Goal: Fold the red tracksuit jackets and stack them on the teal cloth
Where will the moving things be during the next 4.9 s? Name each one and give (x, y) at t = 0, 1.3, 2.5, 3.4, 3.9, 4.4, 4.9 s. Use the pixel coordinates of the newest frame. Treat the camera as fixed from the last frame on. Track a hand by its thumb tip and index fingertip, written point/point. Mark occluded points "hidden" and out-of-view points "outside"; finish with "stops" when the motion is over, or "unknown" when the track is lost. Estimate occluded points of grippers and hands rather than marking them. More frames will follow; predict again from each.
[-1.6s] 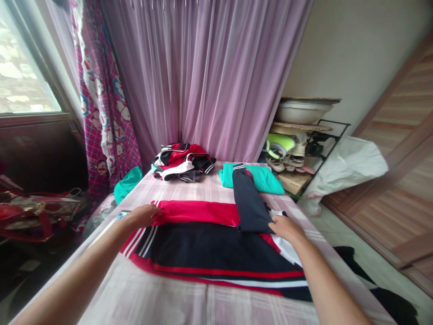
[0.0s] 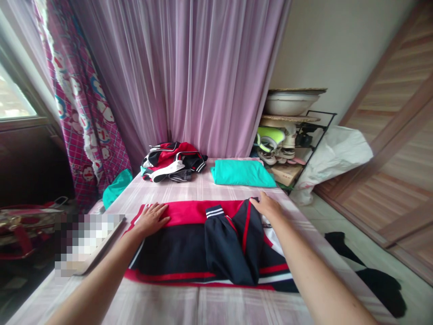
left hand: (169, 217)/(167, 206) (202, 215)/(202, 208) (141, 199)/(140, 194) unknown
right hand: (254, 200)/(259, 195) (234, 208)/(235, 201) (246, 214)/(241, 209) (217, 209)/(212, 201) (203, 221)/(204, 211) (242, 212)/(244, 205) (210, 219)/(211, 209)

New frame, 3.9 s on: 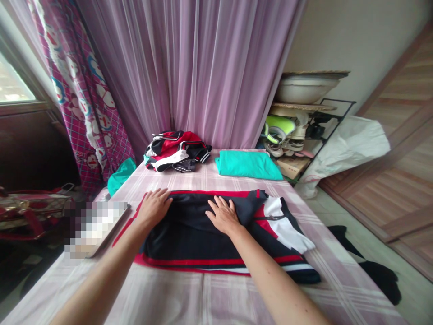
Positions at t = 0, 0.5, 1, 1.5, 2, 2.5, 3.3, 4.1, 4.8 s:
left hand: (168, 201)/(169, 192) (179, 207)/(176, 196) (177, 207)/(177, 197) (180, 215)/(181, 202) (169, 218)/(174, 216) (181, 206)/(180, 200) (151, 196)/(147, 193) (165, 194)/(165, 189) (175, 202)/(172, 193)
right hand: (206, 211)/(208, 201) (245, 203)/(247, 197) (214, 209)/(214, 200) (227, 228)/(222, 228) (235, 228)/(232, 229) (230, 203)/(227, 194) (237, 209)/(237, 200) (232, 205)/(232, 197) (242, 199)/(245, 192)

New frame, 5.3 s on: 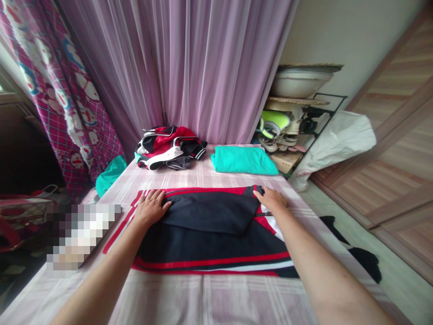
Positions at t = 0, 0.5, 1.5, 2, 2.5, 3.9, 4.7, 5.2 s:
red, navy and white tracksuit jacket: (210, 228) (208, 228) (210, 230) (212, 229) (213, 229) (210, 221) (215, 218) (211, 218)
left hand: (170, 201)/(167, 192) (171, 201)/(166, 192) (170, 201)/(166, 191) (170, 201)/(166, 191) (170, 201)/(166, 192) (175, 199)/(167, 191) (171, 196)/(165, 189) (181, 227)/(178, 214)
right hand: (256, 190)/(262, 187) (254, 185)/(258, 182) (278, 182)/(276, 182) (268, 181)/(268, 180) (271, 184)/(271, 183) (246, 175)/(248, 166) (228, 206)/(229, 194) (226, 221)/(225, 209)

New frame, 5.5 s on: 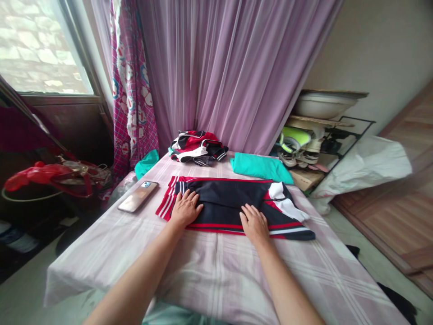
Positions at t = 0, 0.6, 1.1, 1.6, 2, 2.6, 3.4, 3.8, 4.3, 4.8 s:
left hand: (203, 205)/(200, 195) (202, 204)/(201, 196) (199, 204)/(198, 194) (169, 198)/(166, 199) (168, 197)/(164, 193) (170, 204)/(167, 193) (172, 216)/(178, 210) (172, 224)/(177, 219) (195, 215)/(194, 203) (180, 203)/(177, 200)
right hand: (242, 213)/(240, 207) (243, 217)/(241, 209) (243, 217)/(240, 210) (243, 217)/(240, 210) (243, 217)/(241, 210) (242, 218)/(241, 209) (244, 226)/(242, 225) (243, 231)/(242, 231) (244, 221)/(242, 212) (247, 219)/(244, 215)

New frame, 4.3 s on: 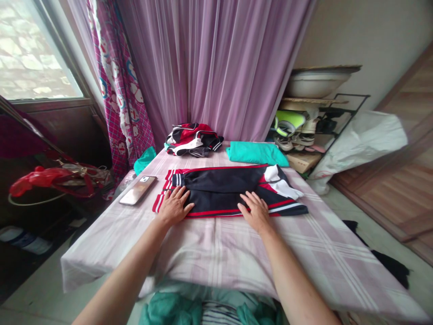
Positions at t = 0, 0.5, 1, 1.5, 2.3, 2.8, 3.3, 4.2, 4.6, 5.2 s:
left hand: (194, 202)/(192, 191) (179, 192)/(176, 191) (178, 186)/(174, 185) (190, 186)/(188, 179) (194, 194)/(192, 184) (194, 194)/(191, 184) (194, 194)/(192, 184) (194, 194)/(191, 184) (186, 187)/(187, 182) (166, 195)/(162, 200)
right hand: (241, 204)/(239, 196) (244, 201)/(241, 199) (245, 202)/(241, 199) (245, 201)/(242, 197) (244, 202)/(244, 194) (238, 190)/(242, 183) (244, 198)/(245, 190) (245, 199)/(245, 191) (246, 199)/(245, 191) (204, 176)/(201, 174)

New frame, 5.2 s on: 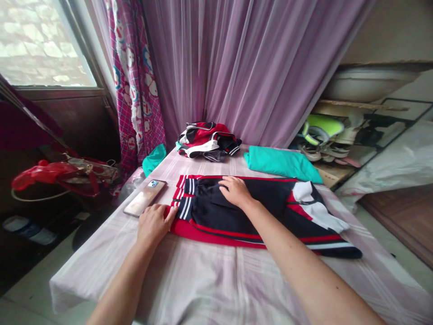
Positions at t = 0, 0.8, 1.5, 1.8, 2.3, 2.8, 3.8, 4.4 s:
red, navy and white tracksuit jacket: (250, 213) (243, 210) (268, 207) (272, 210) (274, 213) (266, 214) (238, 203) (237, 205)
left hand: (175, 207)/(170, 211) (178, 222)/(168, 224) (227, 209)/(239, 201) (269, 222)/(278, 217) (247, 183)/(248, 181) (240, 176)/(231, 172) (203, 197)/(197, 200) (208, 200)/(200, 207)
right hand: (221, 187)/(217, 184) (191, 186)/(190, 183) (231, 172)/(229, 167) (265, 179)/(259, 172) (263, 187)/(261, 176) (295, 186)/(312, 183) (271, 185)/(272, 185) (272, 210)/(268, 217)

